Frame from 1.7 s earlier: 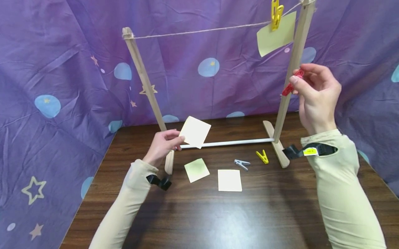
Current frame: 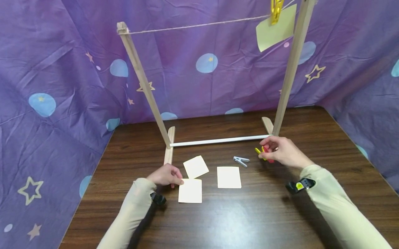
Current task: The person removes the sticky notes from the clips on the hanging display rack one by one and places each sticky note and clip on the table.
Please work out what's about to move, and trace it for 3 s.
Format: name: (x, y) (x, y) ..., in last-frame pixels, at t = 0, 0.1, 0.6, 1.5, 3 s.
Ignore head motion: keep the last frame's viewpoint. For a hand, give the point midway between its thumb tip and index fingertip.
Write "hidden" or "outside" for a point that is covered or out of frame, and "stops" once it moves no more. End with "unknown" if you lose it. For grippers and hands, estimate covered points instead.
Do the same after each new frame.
red clothespin: (268, 153) (269, 158) (264, 168) (269, 175) (269, 175)
left hand: (188, 181) (188, 181) (190, 181) (186, 168) (208, 107)
right hand: (264, 150) (263, 157) (263, 170) (274, 138) (273, 5)

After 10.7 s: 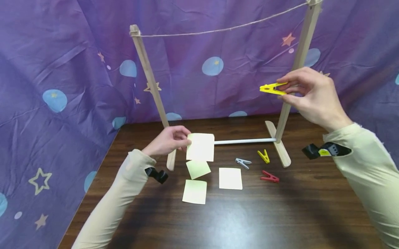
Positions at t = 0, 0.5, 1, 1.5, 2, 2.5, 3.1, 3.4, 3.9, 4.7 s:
pale yellow sticky note: (201, 147) (202, 156) (206, 167) (207, 174) (209, 181) (210, 186) (211, 189) (211, 190) (211, 192) (211, 195)
yellow clothespin: (273, 89) (276, 94) (275, 108) (265, 127) (257, 144) (253, 162) (251, 179) (252, 181) (253, 183) (253, 185)
left hand: (197, 140) (198, 151) (202, 159) (205, 165) (209, 171) (210, 176) (211, 179) (211, 179) (212, 180) (213, 182)
right hand: (283, 90) (284, 96) (280, 110) (272, 130) (263, 148) (261, 166) (260, 183) (260, 185) (261, 187) (261, 189)

